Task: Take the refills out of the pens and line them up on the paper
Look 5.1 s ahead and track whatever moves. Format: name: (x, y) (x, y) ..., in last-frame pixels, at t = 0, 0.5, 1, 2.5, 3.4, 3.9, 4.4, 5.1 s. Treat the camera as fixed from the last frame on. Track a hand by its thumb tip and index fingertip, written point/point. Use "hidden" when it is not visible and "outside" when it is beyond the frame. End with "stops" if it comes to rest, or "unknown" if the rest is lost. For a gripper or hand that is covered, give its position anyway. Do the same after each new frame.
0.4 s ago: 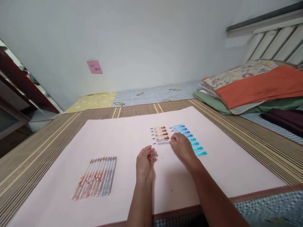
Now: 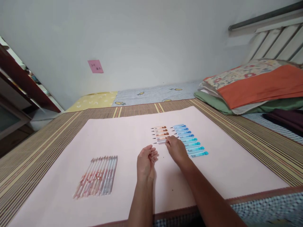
translucent grey pen barrel: (114, 175) (114, 175) (114, 175) (114, 175) (114, 175) (114, 175) (114, 176) (132, 207)
left hand: (151, 150)/(151, 146) (152, 150)/(150, 146) (150, 149)/(149, 145) (159, 199)/(163, 200) (109, 184)/(111, 182) (109, 183)/(109, 182) (112, 183)/(112, 181) (134, 198)/(126, 207)

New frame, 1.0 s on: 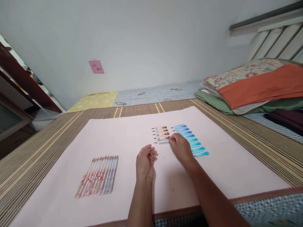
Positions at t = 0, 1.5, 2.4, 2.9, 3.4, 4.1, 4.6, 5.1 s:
translucent grey pen barrel: (115, 175) (115, 175) (115, 175) (115, 175) (115, 176) (132, 207) outside hidden
left hand: (151, 149)/(149, 145) (159, 199)/(163, 200) (110, 184)/(111, 181) (110, 182)/(109, 181) (112, 183)/(112, 181) (134, 198)/(126, 207) outside outside

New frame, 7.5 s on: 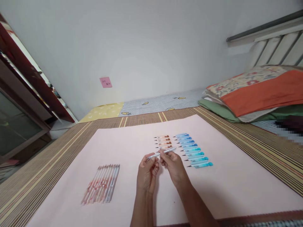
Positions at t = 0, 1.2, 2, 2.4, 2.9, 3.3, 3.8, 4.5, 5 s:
translucent grey pen barrel: (165, 152) (167, 152) (171, 151) (153, 166) (140, 167) (134, 164) (152, 169) (152, 168) (155, 171)
white pen refill with dark tip: hidden hidden (151, 152) (143, 153) (137, 155) (126, 155) (157, 157) (171, 147) (158, 157)
left hand: (156, 155)/(153, 155) (154, 154)/(152, 155) (144, 152)/(147, 157) (138, 151)/(141, 157) (132, 152)/(136, 161) (122, 156)/(123, 160) (152, 155)/(151, 157) (151, 156)/(152, 155) (160, 158)/(160, 158)
right hand: (159, 150)/(160, 156) (159, 152)/(157, 155) (166, 148)/(165, 150) (147, 158)/(144, 165) (137, 165)/(134, 180) (148, 169)/(151, 175) (159, 155)/(158, 157) (178, 152)/(173, 152) (163, 161)/(162, 163)

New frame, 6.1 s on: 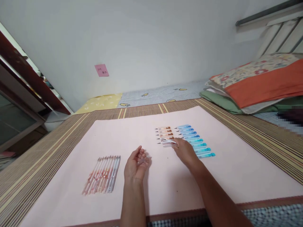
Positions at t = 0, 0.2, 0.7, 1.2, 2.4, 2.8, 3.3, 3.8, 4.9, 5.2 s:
translucent grey pen barrel: (143, 159) (144, 159) (146, 159) (147, 159) (148, 159) (148, 159) (148, 159) (148, 159) (150, 158) (152, 160)
white pen refill with dark tip: (168, 140) (169, 140) (169, 139) (169, 140) (168, 149) (166, 148) (168, 147) (168, 147) stops
left hand: (141, 149)/(140, 147) (141, 149)/(141, 147) (142, 149)/(142, 147) (144, 149)/(143, 147) (144, 149)/(144, 147) (144, 149)/(144, 147) (145, 149)/(145, 147) (145, 149)/(145, 147) (146, 148)/(147, 147) (145, 147)/(148, 146)
right hand: (175, 145)/(171, 143) (174, 145)/(171, 143) (174, 145)/(171, 142) (175, 144)/(171, 142) (174, 147)/(172, 149) (172, 145)/(171, 149) (187, 145)/(183, 144) (177, 146)/(180, 148) (173, 145)/(173, 145) (156, 159)/(152, 158)

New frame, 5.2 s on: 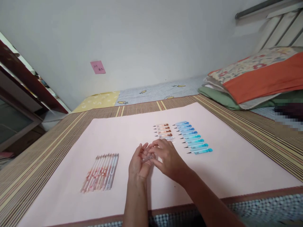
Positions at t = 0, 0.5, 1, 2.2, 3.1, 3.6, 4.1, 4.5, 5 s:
translucent grey pen barrel: (150, 157) (160, 148) (168, 147) stops
right hand: (154, 156)/(150, 156) (159, 149)/(157, 150) (172, 145)/(170, 148) (173, 144)/(172, 148) (174, 144)/(172, 147) (174, 144)/(172, 147) (173, 143)/(172, 148) (180, 145)/(178, 144) (176, 144)/(176, 146)

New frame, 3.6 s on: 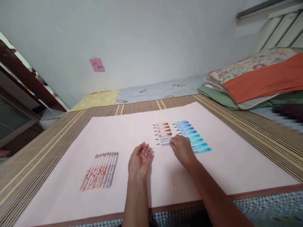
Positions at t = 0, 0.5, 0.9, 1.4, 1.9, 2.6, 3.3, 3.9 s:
left hand: (142, 145)/(143, 143) (143, 145)/(144, 143) (142, 145)/(143, 143) (143, 146)/(144, 144) (143, 145)/(144, 143) (143, 145)/(144, 143) (153, 146)/(155, 145) (155, 148)/(158, 146)
right hand: (173, 142)/(172, 146) (173, 142)/(171, 146) (179, 143)/(177, 143) (176, 143)/(175, 145) (173, 143)/(173, 145) (169, 143)/(170, 145) (185, 142)/(178, 140) (181, 142)/(175, 141)

